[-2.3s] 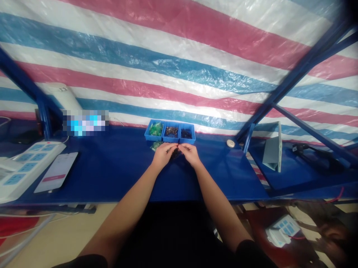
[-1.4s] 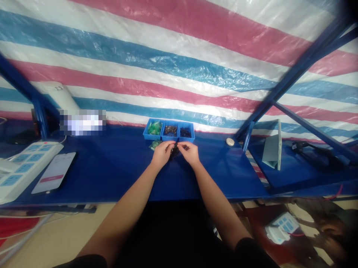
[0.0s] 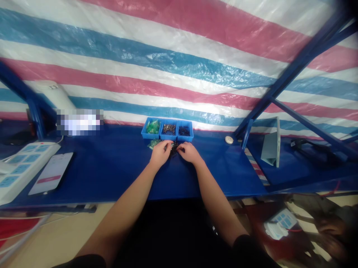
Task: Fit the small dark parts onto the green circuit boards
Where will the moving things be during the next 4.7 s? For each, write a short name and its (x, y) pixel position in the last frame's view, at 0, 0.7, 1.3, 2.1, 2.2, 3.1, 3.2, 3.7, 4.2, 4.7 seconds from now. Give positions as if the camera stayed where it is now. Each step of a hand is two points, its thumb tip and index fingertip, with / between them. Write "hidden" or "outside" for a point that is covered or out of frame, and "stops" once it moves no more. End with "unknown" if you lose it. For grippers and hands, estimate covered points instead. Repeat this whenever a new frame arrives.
right hand: (180, 151)/(177, 150) (180, 144)/(176, 141) stops

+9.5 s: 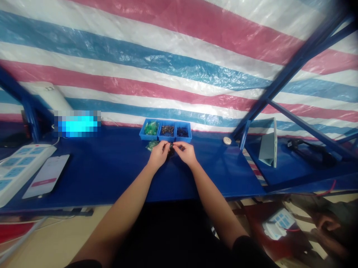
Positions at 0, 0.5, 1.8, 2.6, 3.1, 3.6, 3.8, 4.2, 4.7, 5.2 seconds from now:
right hand: (175, 146)/(174, 144) (175, 146)/(174, 143) (176, 144)/(175, 146) (177, 144)/(176, 143) (189, 141)/(188, 138) (185, 141)/(184, 138) (179, 148)/(177, 145) (178, 149)/(177, 149) (176, 146)/(175, 147) (176, 145)/(176, 144)

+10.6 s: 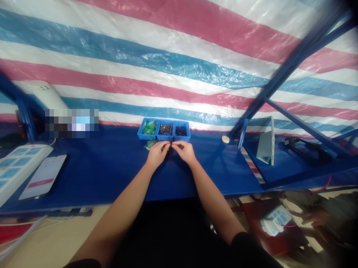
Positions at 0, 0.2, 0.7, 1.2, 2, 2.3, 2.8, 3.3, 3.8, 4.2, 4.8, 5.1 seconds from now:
right hand: (174, 145)/(172, 144) (175, 144)/(174, 144) (184, 139)/(183, 138) (193, 138)/(192, 135) (183, 139)/(181, 137) (175, 146)/(174, 143) (176, 146)/(175, 146) (174, 145)/(172, 145) stops

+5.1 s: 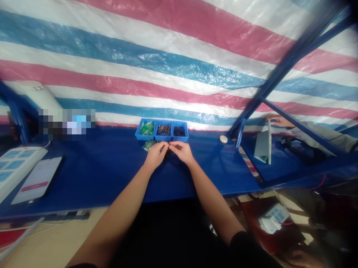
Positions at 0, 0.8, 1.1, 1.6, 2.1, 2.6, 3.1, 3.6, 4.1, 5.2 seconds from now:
right hand: (171, 147)/(170, 144) (170, 147)/(169, 144) (171, 147)/(171, 145) (171, 147)/(170, 144) (170, 147)/(169, 143) (171, 146)/(170, 143) (171, 147)/(170, 143) (173, 145)/(172, 142) (172, 140)/(171, 135) (172, 145)/(171, 142)

